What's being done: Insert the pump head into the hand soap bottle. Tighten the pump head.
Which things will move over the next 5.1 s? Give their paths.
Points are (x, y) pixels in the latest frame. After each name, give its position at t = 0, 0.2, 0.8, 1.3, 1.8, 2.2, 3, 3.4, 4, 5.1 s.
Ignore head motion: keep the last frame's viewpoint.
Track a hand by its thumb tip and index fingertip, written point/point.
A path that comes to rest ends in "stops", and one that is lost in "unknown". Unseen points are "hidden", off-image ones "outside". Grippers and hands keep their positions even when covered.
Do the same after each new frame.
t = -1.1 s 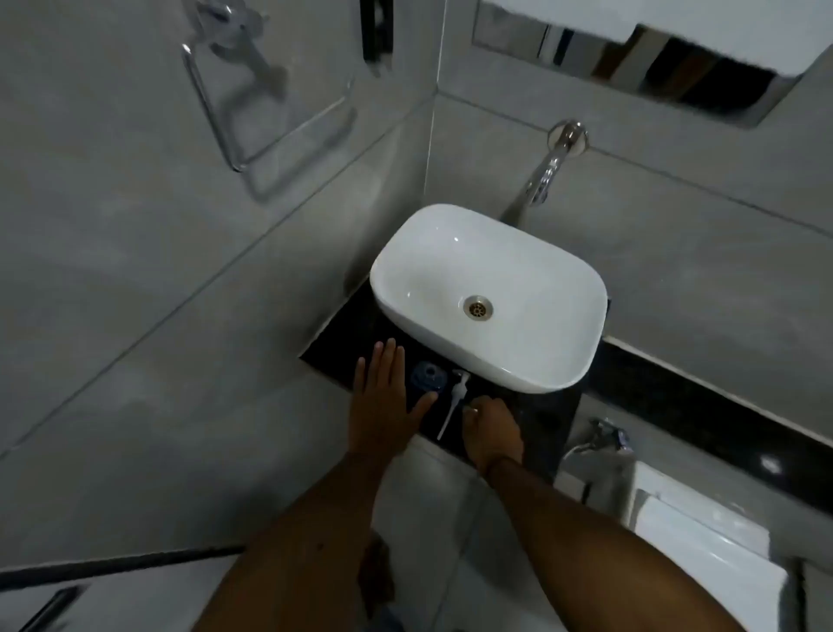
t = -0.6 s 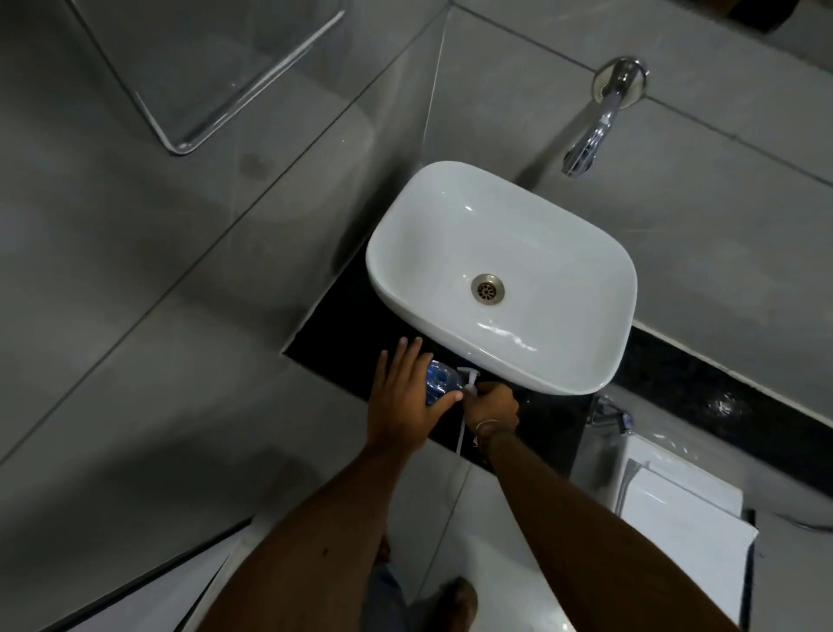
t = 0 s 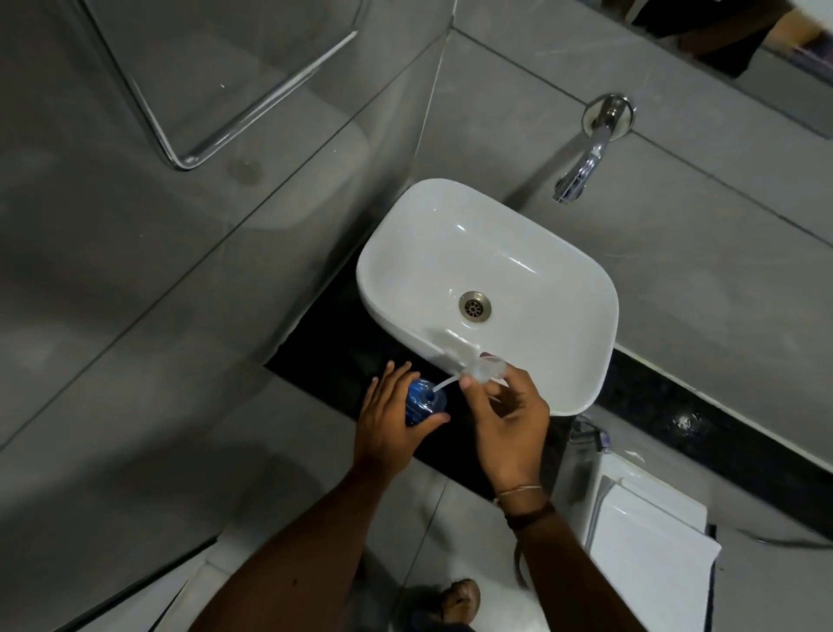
blue hand soap bottle: (423, 401) (422, 402) (418, 400) (418, 399) (419, 400) (420, 398) (420, 397) (421, 400) (422, 402) (332, 345)
white pump head with tube: (479, 370) (457, 377) (433, 387) (430, 395) (432, 394) (430, 392) (431, 395) (432, 396) (432, 396) (340, 334)
left hand: (445, 416)/(414, 374) (444, 412)/(415, 374) (431, 400)/(413, 376) (431, 402)/(413, 377) (430, 406)/(413, 374) (421, 398)/(412, 376) (418, 407)/(409, 372) (420, 412)/(412, 372) (444, 418)/(416, 376) (352, 358)/(333, 323)
right hand: (467, 380)/(479, 361) (445, 387)/(453, 364) (420, 412)/(448, 412) (407, 422)/(433, 401) (424, 416)/(438, 382) (412, 394)/(432, 400) (402, 397)/(444, 401) (412, 409)/(433, 393) (454, 403)/(441, 402) (356, 346)/(352, 346)

